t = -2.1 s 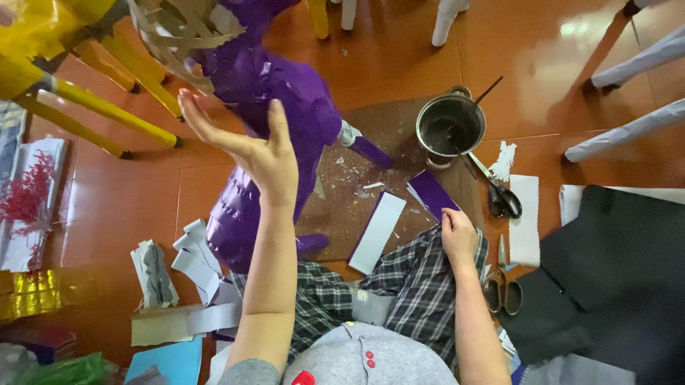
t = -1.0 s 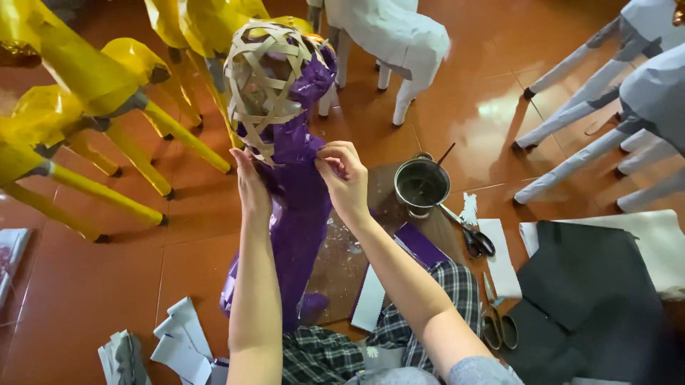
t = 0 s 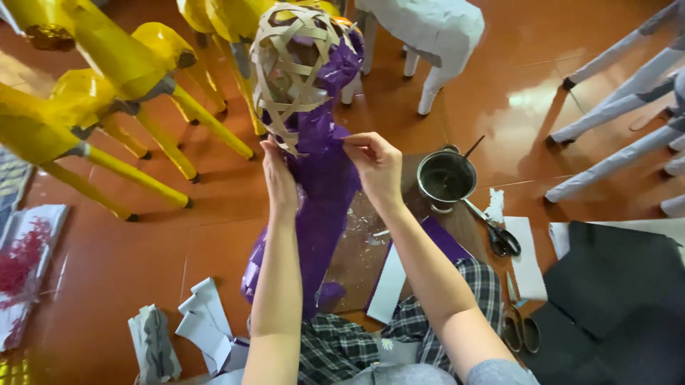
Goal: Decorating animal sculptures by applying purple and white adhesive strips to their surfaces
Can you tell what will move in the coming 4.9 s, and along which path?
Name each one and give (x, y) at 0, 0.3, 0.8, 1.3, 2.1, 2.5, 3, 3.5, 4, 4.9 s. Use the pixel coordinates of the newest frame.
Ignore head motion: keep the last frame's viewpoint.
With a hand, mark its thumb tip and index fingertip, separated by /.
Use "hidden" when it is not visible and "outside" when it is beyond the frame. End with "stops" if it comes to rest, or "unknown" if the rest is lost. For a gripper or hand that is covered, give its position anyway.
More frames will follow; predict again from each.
purple paper strip with white back: (445, 242) (445, 242) (445, 242) (445, 242) (445, 242) (445, 242) (445, 242) (445, 242) (433, 233) (437, 232)
left hand: (262, 140)/(281, 117) (260, 139)/(278, 116) (265, 137)/(293, 121) (255, 132)/(298, 128) (258, 126)/(275, 112) (277, 124)/(294, 121) (273, 121)/(289, 110) (387, 263)/(389, 248) (370, 305)/(369, 300) (387, 295)/(385, 282)
right hand: (345, 148)/(345, 139) (341, 141)/(346, 127) (342, 132)/(347, 114) (347, 144)/(344, 118) (353, 154)/(351, 121) (329, 171)/(336, 129) (348, 154)/(339, 123) (394, 269)/(395, 265) (445, 239)/(442, 237) (428, 249)/(430, 251)

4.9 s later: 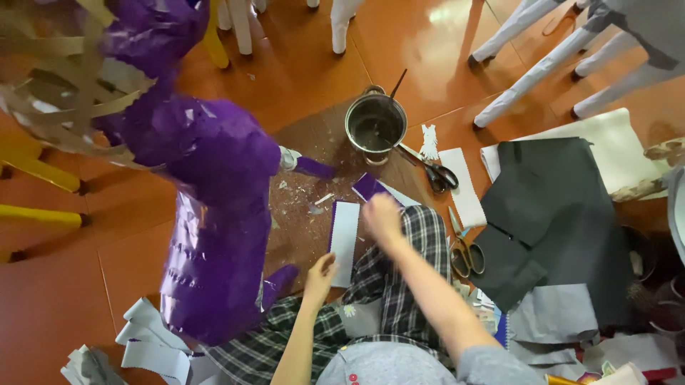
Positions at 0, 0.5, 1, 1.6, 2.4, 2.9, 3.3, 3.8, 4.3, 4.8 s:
thin glue brush: (400, 148) (389, 147) (378, 146) (358, 158) (315, 252) (320, 285) (333, 281) (306, 248) (329, 239) (365, 193)
purple paper strip with white back: (374, 191) (314, 265) (312, 257) (305, 260) (301, 271) (289, 271) (283, 269) (275, 274) (289, 264) (295, 253)
left hand: (338, 266)/(334, 253) (319, 271)/(304, 262) (318, 266)/(314, 259) (316, 267)/(311, 260) (316, 256)/(317, 271) (314, 261)/(321, 280) (299, 277)/(310, 294) (296, 259)/(308, 274) (306, 251)/(316, 263) (309, 254)/(319, 254)
right hand: (369, 209)/(371, 210) (380, 157)/(382, 155) (394, 155)/(386, 152) (372, 181)/(368, 172) (334, 259)/(318, 251) (344, 303)/(336, 295) (354, 310)/(349, 298) (317, 261)/(307, 249) (347, 254)/(332, 241) (365, 203)/(358, 187)

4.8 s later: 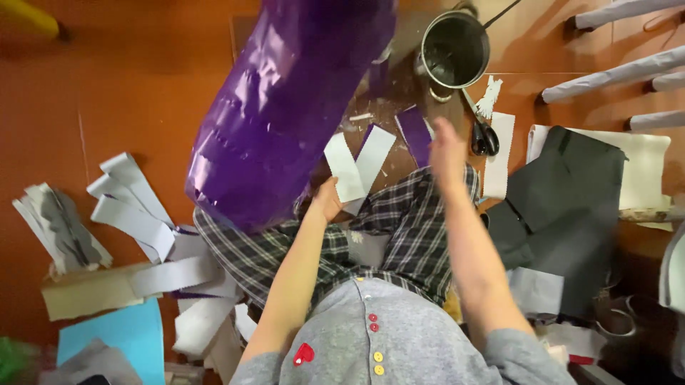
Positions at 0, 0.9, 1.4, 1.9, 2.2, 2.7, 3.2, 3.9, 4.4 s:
thin glue brush: (431, 128) (483, 76) stops
purple paper strip with white back: (344, 167) (372, 136) outside outside outside outside outside outside outside
left hand: (341, 172)/(348, 176) (318, 136)/(322, 136) outside outside outside outside outside outside outside
right hand: (433, 140)/(433, 119) (407, 150)/(410, 139) outside outside outside outside outside outside outside

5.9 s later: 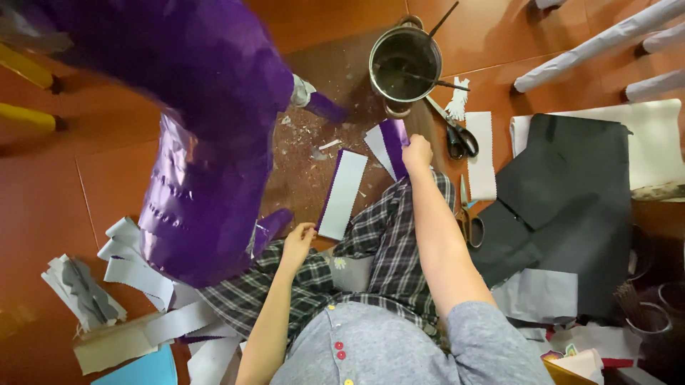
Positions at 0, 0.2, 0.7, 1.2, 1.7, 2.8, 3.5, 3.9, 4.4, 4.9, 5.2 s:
thin glue brush: (437, 82) (437, 82) (437, 82) (409, 103) (390, 121) (336, 233) (348, 233) (309, 206) (321, 198) (320, 199) (338, 196)
purple paper strip with white back: (395, 147) (396, 142) (335, 206) (324, 220) (315, 207) (320, 220) (319, 217) (299, 219) (302, 214) (310, 210) (308, 209)
left hand: (311, 230)/(314, 225) (317, 225)/(321, 221) (332, 216)/(332, 211) (313, 221)/(317, 220) (313, 220)/(306, 207) (316, 213)/(320, 221) (313, 218)/(319, 221) (306, 215)/(306, 218) (304, 219)/(303, 221) (309, 221)/(307, 222) (310, 218)/(310, 218)
right hand: (404, 146)/(408, 145) (411, 141)/(409, 145) (350, 185)/(345, 183) (420, 123)/(412, 116) (397, 149)/(388, 138) (359, 255)/(352, 245) (368, 264)/(361, 249) (328, 225)/(312, 213) (344, 222)/(329, 209) (347, 226)/(331, 210) (356, 221)/(344, 203)

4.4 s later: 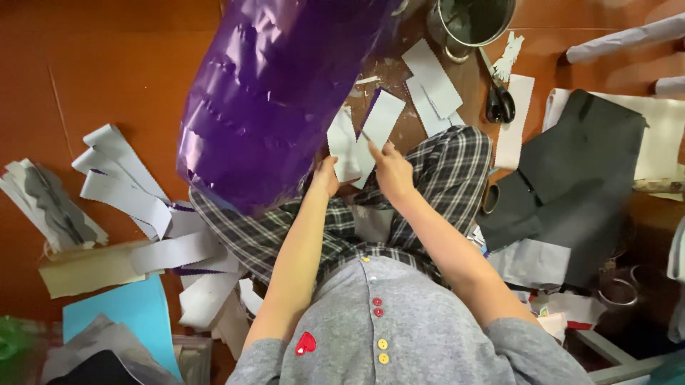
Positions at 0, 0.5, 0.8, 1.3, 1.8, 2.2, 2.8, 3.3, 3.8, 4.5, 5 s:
thin glue brush: (361, 132) (355, 133) (372, 133) (481, 50) stops
purple paper strip with white back: (342, 144) (340, 144) (337, 141) (342, 136) (369, 134) (365, 129) outside outside outside outside outside
left hand: (343, 151)/(333, 154) (338, 156)/(330, 158) (339, 153)/(334, 154) (347, 140)/(358, 132) (372, 161)/(376, 132) (374, 178)/(401, 163) unknown
right hand: (383, 161)/(370, 144) (380, 167)/(367, 147) (390, 163)/(380, 141) (441, 83)/(431, 75) (396, 163)/(404, 155) (408, 175)/(407, 163) outside outside outside unknown

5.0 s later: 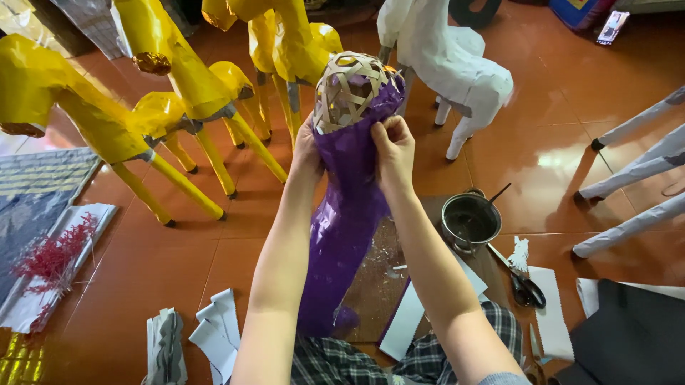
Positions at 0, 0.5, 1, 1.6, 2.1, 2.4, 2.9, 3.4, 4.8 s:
thin glue brush: (491, 248) (491, 248) (491, 248) (491, 248) (491, 248) (491, 248) (491, 248) (491, 248) (462, 238)
purple paper strip with white back: (346, 142) (347, 138) (342, 136) (339, 137) (322, 141) (312, 144) (296, 148) (296, 148) hidden
purple paper strip with white back: (471, 276) (471, 276) (471, 276) (471, 276) (471, 276) (471, 276) (468, 258) (466, 243) (393, 291)
left hand: (342, 122)/(340, 107) (313, 127)/(316, 116) (300, 117)/(334, 116) (303, 118)/(332, 112) (282, 197)/(289, 177) (403, 341)/(405, 339) (374, 326)/(379, 327) (397, 325)/(392, 297) (390, 321)/(384, 308)
right hand: (370, 123)/(376, 132) (396, 126)/(391, 128) (379, 112)/(402, 92) (344, 165)/(372, 134) (431, 239)/(429, 230) (416, 316)/(418, 322) (471, 275)/(486, 265) (463, 279)/(460, 285) (468, 260)/(466, 251)

